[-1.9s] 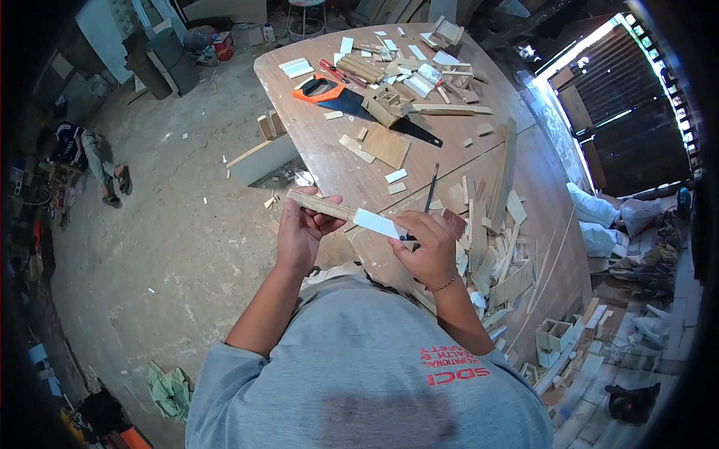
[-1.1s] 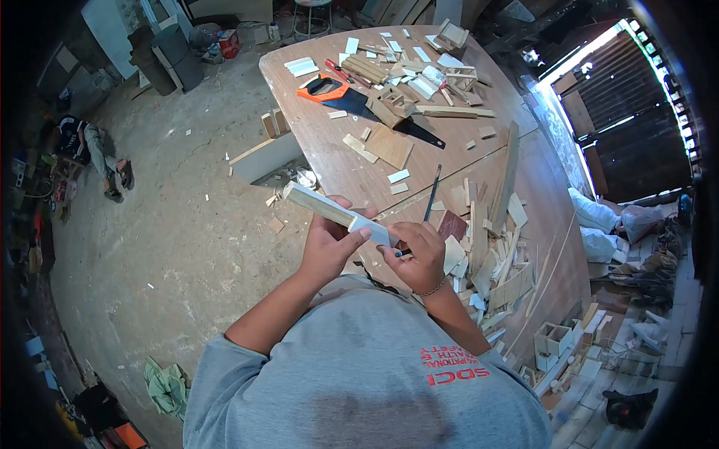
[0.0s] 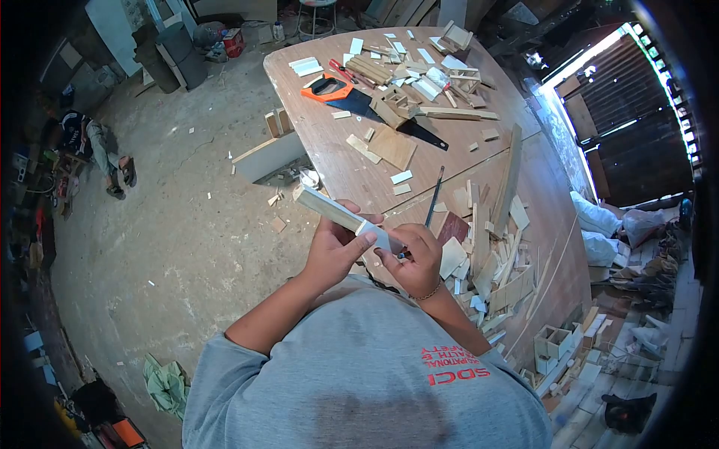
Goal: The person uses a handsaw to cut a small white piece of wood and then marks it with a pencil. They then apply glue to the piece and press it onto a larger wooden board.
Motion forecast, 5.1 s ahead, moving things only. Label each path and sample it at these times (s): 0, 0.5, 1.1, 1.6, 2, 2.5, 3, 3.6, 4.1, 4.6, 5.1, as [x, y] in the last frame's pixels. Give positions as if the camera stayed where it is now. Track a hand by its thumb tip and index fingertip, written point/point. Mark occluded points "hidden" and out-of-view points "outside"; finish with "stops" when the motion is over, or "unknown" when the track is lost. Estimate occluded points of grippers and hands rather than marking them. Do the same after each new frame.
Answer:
long wooden strip: [351, 220] [353, 219] [351, 220] [350, 221] [347, 222] [347, 224] [346, 227] [340, 230] [332, 242] [356, 255] [359, 258]
longer white wood piece: [377, 236] [378, 235] [376, 236] [375, 237] [373, 238] [372, 239] [370, 242] [354, 236] [350, 251] [384, 273] [386, 276]
black pencil with blue end: [404, 255] [404, 253] [402, 256] [401, 258] [399, 259] [400, 261] [398, 262] [440, 277] [413, 284] [411, 297] [414, 301]
left hand: [372, 237]/[356, 208] [373, 234]/[358, 207] [370, 234]/[358, 208] [369, 235]/[357, 210] [366, 235]/[355, 210] [367, 238]/[352, 211] [364, 239]/[351, 214] [337, 224]/[329, 208] [330, 240]/[320, 222] [375, 268]/[362, 240] [377, 271]/[366, 244]

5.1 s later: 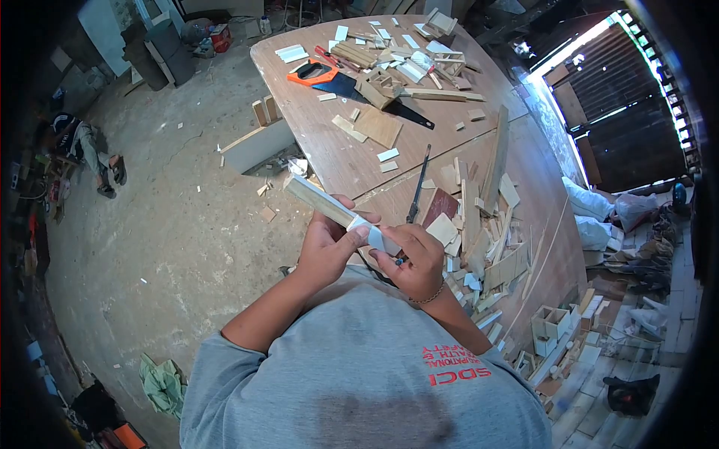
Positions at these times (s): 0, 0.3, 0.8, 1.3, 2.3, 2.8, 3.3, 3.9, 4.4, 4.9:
long wooden strip: [343, 216] [344, 215] [333, 203] [333, 202] [335, 197] [342, 182] [347, 180] [329, 204] [318, 202] [353, 185]
longer white wood piece: [372, 233] [361, 225] [350, 210] [349, 205] [359, 205] [408, 208] [404, 207] [378, 196] [386, 187] [386, 187]
black pencil with blue end: [402, 260] [425, 263] [401, 245] [394, 241] [390, 217] [439, 222] [435, 220] [401, 196] [406, 177] [412, 156]
left hand: [362, 228]/[350, 202] [343, 213]/[332, 194] [329, 201]/[318, 189] [327, 195]/[317, 187] [337, 197]/[326, 182] [293, 169]/[319, 160] [299, 164]/[324, 157] [322, 196]/[319, 187] [285, 184]/[309, 188] [347, 166]/[351, 168]
right hand: [378, 253]/[386, 227] [424, 254]/[423, 231] [390, 249]/[394, 237] [383, 248]/[387, 232] [371, 223]/[377, 198] [417, 223]/[426, 200] [414, 222]/[422, 200] [389, 199]/[399, 189] [391, 157]/[385, 150] [394, 156]/[393, 158]

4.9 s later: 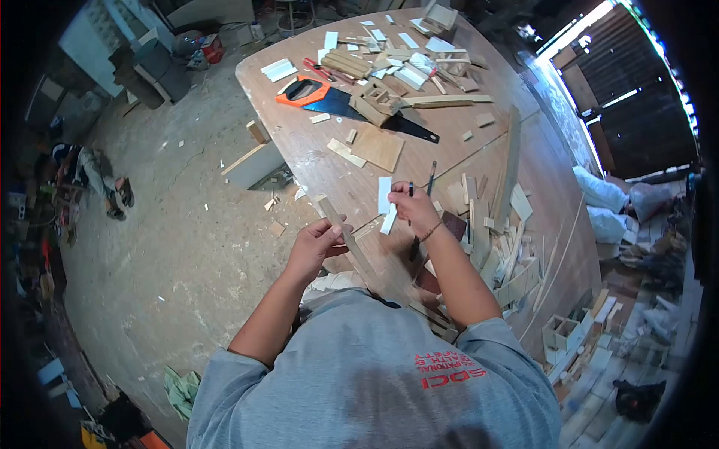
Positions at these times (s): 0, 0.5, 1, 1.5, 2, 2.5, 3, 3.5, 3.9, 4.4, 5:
long wooden strip: [347, 240] [369, 252] [364, 259] [358, 267] [359, 278] [355, 284] [355, 290] [360, 286] [360, 287] [361, 293] [358, 288]
shorter white wood piece: [384, 194] [365, 227] [352, 236] [351, 265] [345, 274] [348, 287] [356, 292] [358, 290] [358, 297] [362, 299] [340, 274]
black pencil with blue end: [411, 193] [395, 216] [385, 221] [386, 256] [379, 265] [391, 273] [397, 282] [402, 279] [398, 288] [403, 280] [412, 286]
left hand: [338, 223]/[344, 218] [351, 224]/[364, 223] [344, 232]/[355, 227] [359, 255]/[359, 236] [363, 269]/[360, 249] [368, 282]/[359, 254] [369, 286]/[359, 248] [371, 284]/[364, 255] [370, 285]/[362, 253] [370, 287]/[366, 270] [350, 265]/[332, 237]
right hand: [392, 196]/[392, 196] [371, 225]/[371, 220] [361, 230]/[362, 225] [364, 251]/[357, 237] [359, 263]/[352, 254] [365, 271]/[363, 264] [369, 276]/[361, 268] [366, 277]/[371, 261] [366, 286]/[368, 273] [369, 278]/[375, 267] [417, 265]/[399, 253]

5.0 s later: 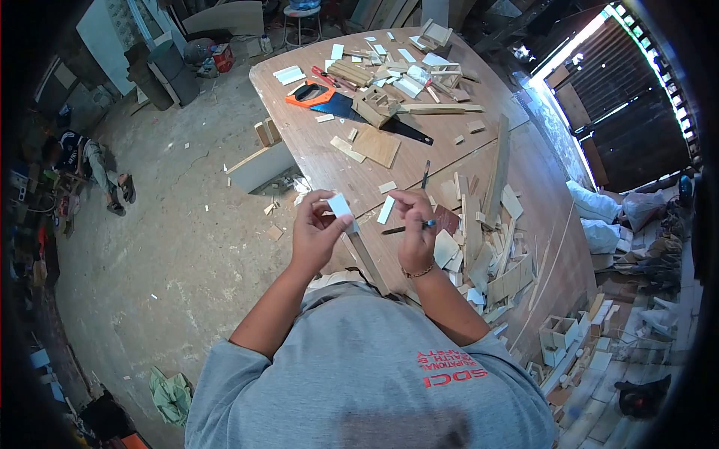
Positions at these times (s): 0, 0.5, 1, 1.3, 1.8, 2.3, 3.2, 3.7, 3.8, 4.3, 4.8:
long wooden strip: [357, 242] [352, 242] [354, 244] [354, 245] [347, 244] [343, 237] [310, 237] [322, 234] [326, 234] [321, 231] [329, 225]
shorter white wood piece: [343, 212] [334, 213] [338, 216] [336, 216] [329, 214] [315, 208] [292, 222] [341, 238] [345, 239] [339, 240] [343, 233]
black pencil with blue end: [408, 228] [374, 247] [371, 241] [371, 240] [365, 238] [398, 217] [317, 233] [364, 246] [367, 249] [365, 252] [367, 245]
left hand: [350, 219]/[335, 194] [337, 211]/[330, 204] [340, 216]/[331, 203] [340, 216]/[331, 203] [331, 214]/[323, 206] [317, 204]/[309, 198] [265, 213]/[289, 213] [257, 214]/[293, 209] [255, 215]/[296, 207] [335, 252]/[318, 216] [341, 240]/[326, 213]
right hand: [412, 204]/[396, 200] [363, 249]/[366, 241] [358, 244]/[361, 238] [359, 242]/[362, 237] [353, 239]/[357, 235] [384, 206]/[387, 206] [303, 238]/[304, 218] [359, 252]/[359, 232] [364, 253]/[362, 231] [357, 250]/[357, 229] [358, 248]/[360, 224]

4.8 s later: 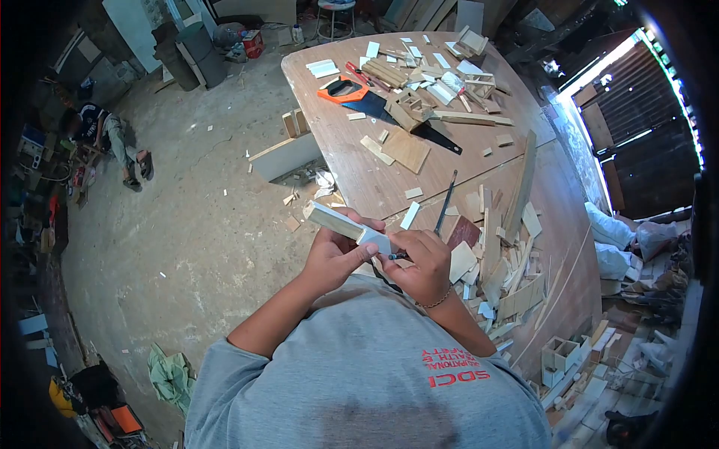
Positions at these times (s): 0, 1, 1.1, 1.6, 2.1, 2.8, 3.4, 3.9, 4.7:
long wooden strip: [362, 232] [358, 229] [358, 230] [352, 223] [348, 223] [343, 221] [341, 217] [339, 219] [331, 217]
shorter white wood piece: [375, 241] [372, 237] [371, 237] [357, 224] [349, 223] [343, 218] [339, 215] [337, 220] [386, 233]
black pencil with blue end: [398, 256] [394, 252] [394, 252] [410, 258] [397, 252] [379, 252] [364, 275] [402, 246] [417, 251]
left hand: [373, 248]/[360, 220] [369, 240]/[357, 215] [368, 239]/[356, 216] [344, 215]/[339, 204] [337, 216]/[330, 204] [330, 213]/[320, 203] [326, 210]/[317, 201] [321, 213]/[315, 204] [313, 219]/[306, 198]
right hand: [388, 257]/[394, 235] [383, 251]/[388, 231] [383, 251]/[388, 231] [412, 246]/[410, 232] [386, 252]/[390, 247] [371, 257]/[376, 250] [354, 275]/[355, 270] [387, 230]/[386, 221] [402, 246]/[405, 227]

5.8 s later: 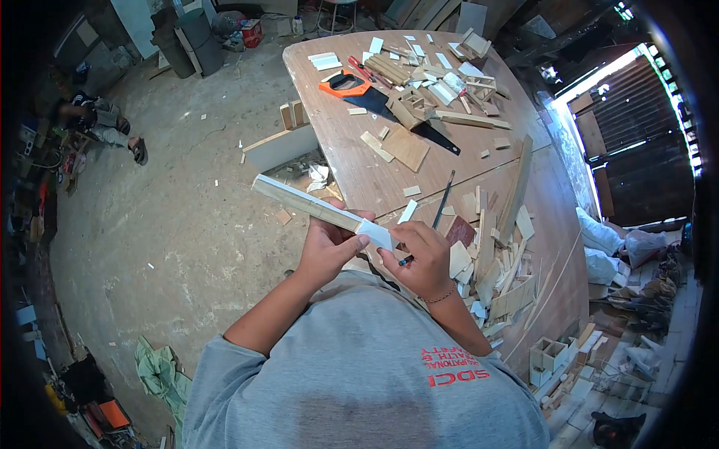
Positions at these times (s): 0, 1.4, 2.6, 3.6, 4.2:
long wooden strip: [326, 211] [314, 211] [315, 209] [303, 204] [312, 206]
shorter white wood piece: [375, 235] [360, 228] [351, 219] [336, 207] [355, 221]
black pencil with blue end: [407, 260] [422, 253] [394, 252] [377, 265] [382, 240]
left hand: [364, 239]/[342, 204] [347, 226]/[326, 201] [334, 216]/[315, 199] [318, 205]/[304, 193] [335, 216]/[320, 201]
right hand: [387, 251]/[394, 232] [425, 255]/[417, 245] [387, 254]/[393, 247] [364, 267]/[366, 264] [364, 235]/[368, 215]

